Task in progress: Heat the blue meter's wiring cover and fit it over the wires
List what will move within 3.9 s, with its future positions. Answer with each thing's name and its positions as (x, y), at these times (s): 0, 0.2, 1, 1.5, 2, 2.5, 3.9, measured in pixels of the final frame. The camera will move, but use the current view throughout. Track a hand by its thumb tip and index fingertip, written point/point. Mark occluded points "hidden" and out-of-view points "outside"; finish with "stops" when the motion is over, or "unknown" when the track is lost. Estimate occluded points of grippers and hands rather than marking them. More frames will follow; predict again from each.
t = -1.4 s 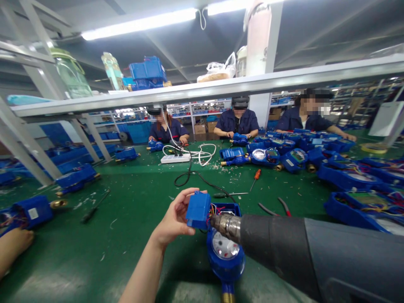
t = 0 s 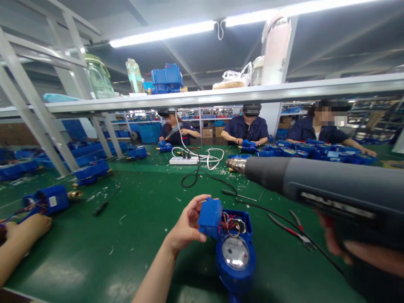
left hand: (205, 244)/(209, 197) (205, 252)/(209, 201) (207, 248)/(211, 205) (212, 241)/(210, 202) (212, 240)/(205, 202) (217, 238)/(203, 201) (226, 239)/(208, 201)

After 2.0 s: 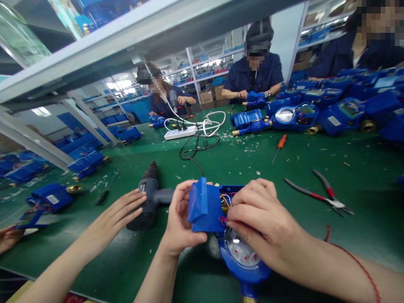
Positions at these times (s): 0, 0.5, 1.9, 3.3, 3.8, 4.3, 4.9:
blue plastic wiring cover: (205, 207) (205, 207) (213, 210) (205, 198) (204, 197) (205, 197) (206, 204)
left hand: (207, 243)/(197, 185) (214, 240)/(193, 185) (230, 232)/(195, 188) (215, 223)/(197, 175) (215, 225)/(199, 176) (210, 217)/(197, 176) (221, 239)/(197, 182)

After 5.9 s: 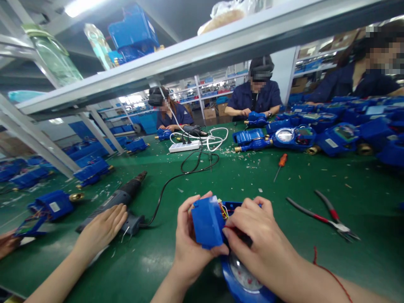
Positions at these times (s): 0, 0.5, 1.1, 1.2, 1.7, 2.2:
left hand: (229, 254)/(197, 201) (218, 252)/(198, 199) (223, 259)/(193, 204) (219, 264)/(192, 203) (212, 260)/(190, 198) (209, 253)/(194, 193)
right hand: (228, 227)/(229, 239) (235, 223)/(231, 234) (229, 228)/(231, 245) (229, 231)/(233, 246) (225, 208)/(227, 216) (224, 207)/(222, 215)

